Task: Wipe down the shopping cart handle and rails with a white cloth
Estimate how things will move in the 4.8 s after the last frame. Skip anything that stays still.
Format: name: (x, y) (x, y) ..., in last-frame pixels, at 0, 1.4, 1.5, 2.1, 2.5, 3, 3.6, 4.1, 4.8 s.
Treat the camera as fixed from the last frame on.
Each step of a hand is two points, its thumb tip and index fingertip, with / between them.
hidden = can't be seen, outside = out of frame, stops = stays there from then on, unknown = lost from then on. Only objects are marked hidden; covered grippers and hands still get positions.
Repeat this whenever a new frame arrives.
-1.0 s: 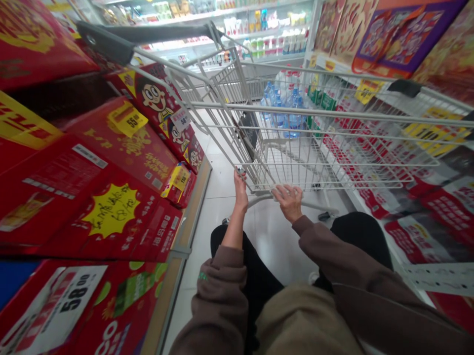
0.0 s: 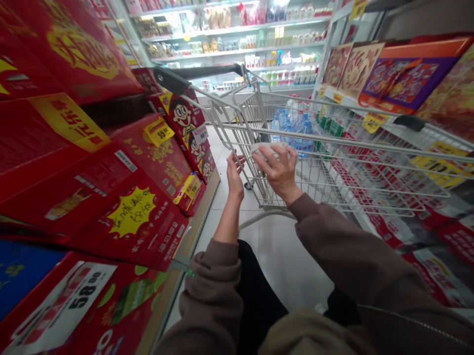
white cloth: (271, 151) (209, 120) (196, 92) (197, 91) (216, 128) (236, 155) (245, 173) (250, 173) (265, 208)
metal shopping cart: (307, 163) (285, 154) (283, 153) (278, 150) (276, 153) (277, 154) (275, 161) (275, 165) (281, 167)
left hand: (225, 159)/(238, 152) (196, 154)/(222, 145) (196, 155)/(223, 147) (135, 110)/(172, 92) (156, 116)/(196, 107) (184, 134)/(211, 122) (188, 136)/(215, 129) (195, 139)/(217, 130) (200, 140)/(219, 131)
right hand: (264, 169)/(254, 161) (201, 134)/(199, 131) (190, 121)/(188, 119) (190, 119)/(194, 121) (211, 150)/(211, 147) (230, 169)/(227, 164) (239, 183)/(235, 178) (246, 190)/(240, 183) (260, 215)/(256, 213)

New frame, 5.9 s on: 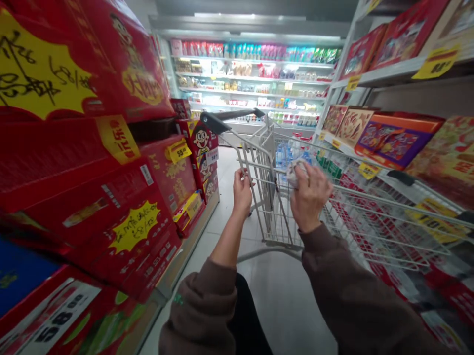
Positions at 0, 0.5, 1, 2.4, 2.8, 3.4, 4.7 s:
white cloth: (298, 173) (275, 167) (240, 142) (211, 149) (224, 151) (283, 171) (311, 185)
metal shopping cart: (307, 195) (313, 195) (307, 191) (303, 188) (310, 178) (315, 188) (356, 170)
left hand: (249, 173)/(248, 171) (245, 174)/(243, 170) (248, 176)/(245, 171) (231, 176)/(229, 174) (242, 179)/(237, 174) (264, 190)/(258, 187) unknown
right hand: (294, 185)/(287, 171) (279, 175)/(271, 160) (243, 150)/(235, 136) (221, 160)/(204, 143) (231, 160)/(217, 143) (286, 182)/(281, 164) (309, 201)/(317, 176)

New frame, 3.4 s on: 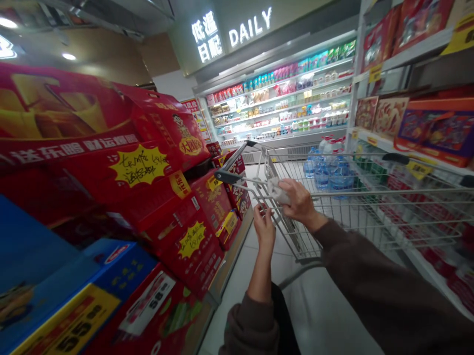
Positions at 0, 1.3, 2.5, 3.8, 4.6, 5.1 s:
white cloth: (278, 192) (282, 207) (340, 177) (389, 148) outside (387, 146)
metal shopping cart: (315, 202) (313, 193) (334, 178) (333, 183) (341, 179) (332, 181)
right hand: (284, 201)/(274, 188) (284, 218)/(282, 201) (334, 186)/(342, 171) (402, 160)/(391, 145) outside (393, 154)/(393, 136)

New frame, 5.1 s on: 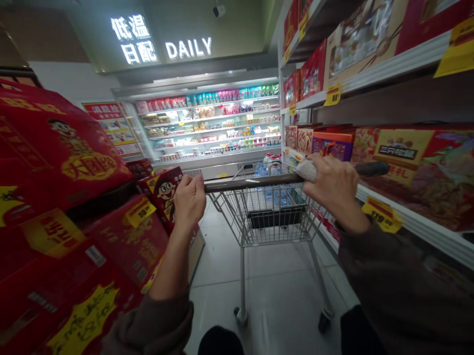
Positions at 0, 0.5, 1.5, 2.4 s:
white cloth: (307, 171) (214, 188) (296, 165) (368, 162)
left hand: (199, 176)/(204, 191) (193, 184)/(213, 194) (216, 190)/(228, 196) (207, 192)/(218, 195)
right hand: (312, 178)/(309, 162) (224, 192)/(218, 181) (305, 176)/(298, 161) (359, 168)/(360, 151)

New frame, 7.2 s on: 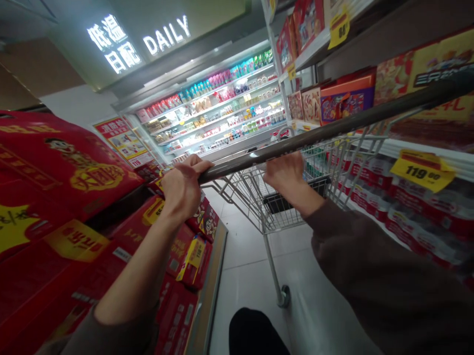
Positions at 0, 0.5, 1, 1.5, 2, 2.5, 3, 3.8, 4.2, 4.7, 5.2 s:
white cloth: hidden (253, 173) (259, 170) (265, 168) (271, 165) (314, 151) (318, 149) (325, 146) (337, 136) (350, 130) (365, 129)
metal shopping cart: (287, 184) (286, 182) (291, 182) (296, 176) (294, 175) (294, 178) (294, 178) (291, 182) (290, 184) stops
left hand: (186, 157)/(217, 173) (183, 166)/(214, 172) (186, 166)/(211, 169) (254, 186)/(251, 170) (247, 169)/(251, 171) (256, 158)/(259, 152) (248, 161)/(255, 155) (246, 157)/(252, 153) (242, 157)/(249, 158) (252, 179)/(245, 157) (242, 184)/(246, 172)
right hand: (262, 168)/(258, 167) (253, 170)/(245, 168) unknown

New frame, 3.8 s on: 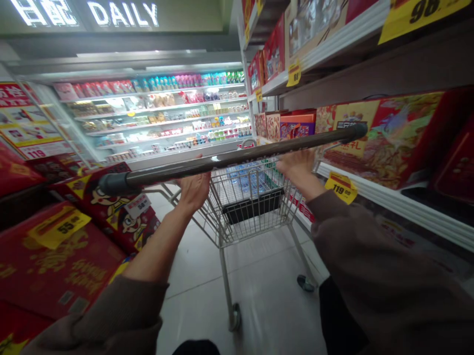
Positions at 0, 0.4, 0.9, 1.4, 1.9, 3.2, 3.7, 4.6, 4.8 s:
white cloth: (280, 163) (289, 156) (299, 152) (308, 153) (284, 161) (219, 185) (211, 186) (223, 184) (230, 196)
left hand: (206, 164)/(214, 161) (202, 164)/(211, 166) (211, 188)/(206, 164) (198, 193)/(205, 180) (212, 200)/(213, 181) (193, 202)/(202, 188) (184, 199)/(193, 187) (199, 202)/(206, 182) (205, 201)/(212, 178)
right hand: (283, 158)/(281, 156) (291, 159)/(289, 155) (302, 159)/(303, 143) (297, 172)/(311, 152) (277, 177)/(284, 158) (221, 192)/(211, 183) (208, 200)/(197, 193) (222, 201)/(211, 197) (230, 203)/(221, 202)

